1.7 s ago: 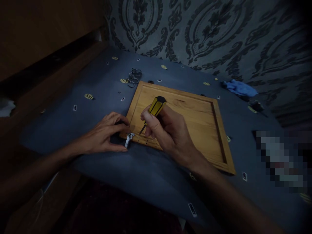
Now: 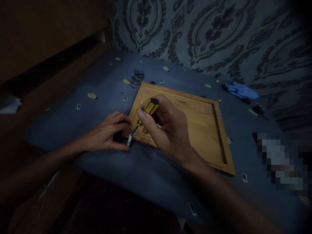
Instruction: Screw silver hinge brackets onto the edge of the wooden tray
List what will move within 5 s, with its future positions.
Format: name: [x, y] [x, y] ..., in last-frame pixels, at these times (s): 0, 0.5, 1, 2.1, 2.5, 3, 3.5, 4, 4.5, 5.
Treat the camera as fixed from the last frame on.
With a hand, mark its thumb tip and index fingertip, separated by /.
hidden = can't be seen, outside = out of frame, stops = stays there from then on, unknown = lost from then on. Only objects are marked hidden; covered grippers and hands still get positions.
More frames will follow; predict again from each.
yellow and black screwdriver: [147, 111] [146, 113] [140, 112] [143, 107] [140, 108] [138, 112] [137, 110] [142, 107] [138, 110] [144, 107]
right hand: [130, 111]/[144, 118] [127, 113]/[144, 118] [124, 115]/[138, 125] [127, 109]/[142, 117] [126, 110]/[140, 119] [120, 114]/[137, 116] [122, 113]/[137, 120] [126, 108]/[142, 116] [123, 113]/[138, 118] [126, 110]/[141, 116]

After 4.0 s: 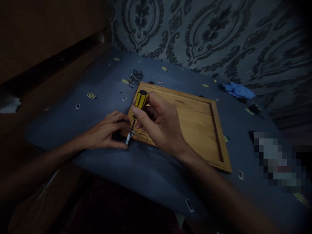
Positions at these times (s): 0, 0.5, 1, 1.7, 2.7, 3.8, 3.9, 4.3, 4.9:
yellow and black screwdriver: [139, 105] [136, 109] [141, 106] [138, 109] [136, 112] [135, 114] [135, 113] [148, 101] [138, 109]
right hand: [123, 106]/[140, 115] [121, 111]/[136, 116] [124, 108]/[139, 115] [122, 111]/[141, 118] [119, 114]/[137, 117] [115, 120]/[132, 121] [116, 119]/[133, 119] [128, 102]/[144, 108] [121, 113]/[140, 117]

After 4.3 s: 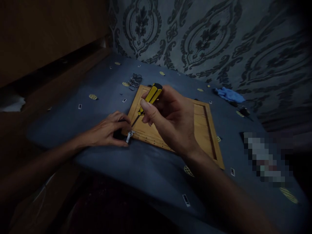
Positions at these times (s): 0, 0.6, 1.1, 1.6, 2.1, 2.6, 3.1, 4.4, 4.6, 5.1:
yellow and black screwdriver: [149, 101] [140, 108] [138, 109] [138, 109] [141, 106] [140, 108] [137, 113] [136, 114] [136, 114] [144, 107]
right hand: [132, 101]/[145, 107] [125, 111]/[141, 116] [125, 109]/[141, 116] [125, 109]/[141, 117] [130, 107]/[140, 112] [127, 109]/[141, 115] [122, 114]/[138, 118] [123, 117]/[142, 124] [124, 116]/[142, 124] [131, 111]/[140, 114]

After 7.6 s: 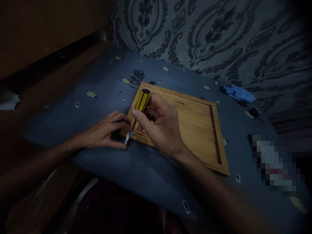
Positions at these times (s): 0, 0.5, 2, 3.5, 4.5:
yellow and black screwdriver: [140, 105] [139, 108] [133, 111] [133, 117] hidden
right hand: [124, 108]/[140, 114] [123, 112]/[138, 116] [119, 117]/[132, 120] [122, 124]/[133, 129] unknown

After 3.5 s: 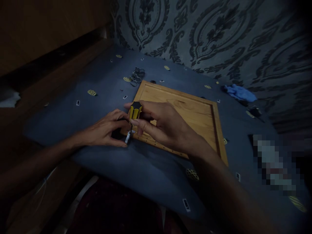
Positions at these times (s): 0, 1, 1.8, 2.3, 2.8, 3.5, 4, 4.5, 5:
yellow and black screwdriver: [134, 115] hidden [136, 112] [136, 114] [139, 111] [142, 108] [139, 113] [137, 115] [146, 108]

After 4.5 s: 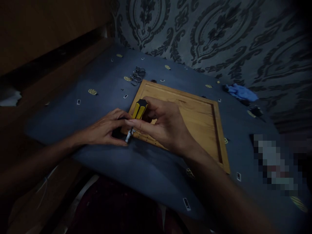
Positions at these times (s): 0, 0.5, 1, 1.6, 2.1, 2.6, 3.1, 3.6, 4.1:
yellow and black screwdriver: [138, 114] [147, 107] [143, 109] [140, 110] [140, 114] [146, 106] [141, 110] [137, 115] [147, 104]
right hand: [120, 121]/[134, 122] [126, 106]/[142, 114] [126, 111]/[141, 119] [125, 119]/[128, 110] [119, 121]/[137, 121] [127, 106]/[143, 112] [122, 113]/[141, 117] [120, 121]/[138, 125] [129, 103]/[141, 110]

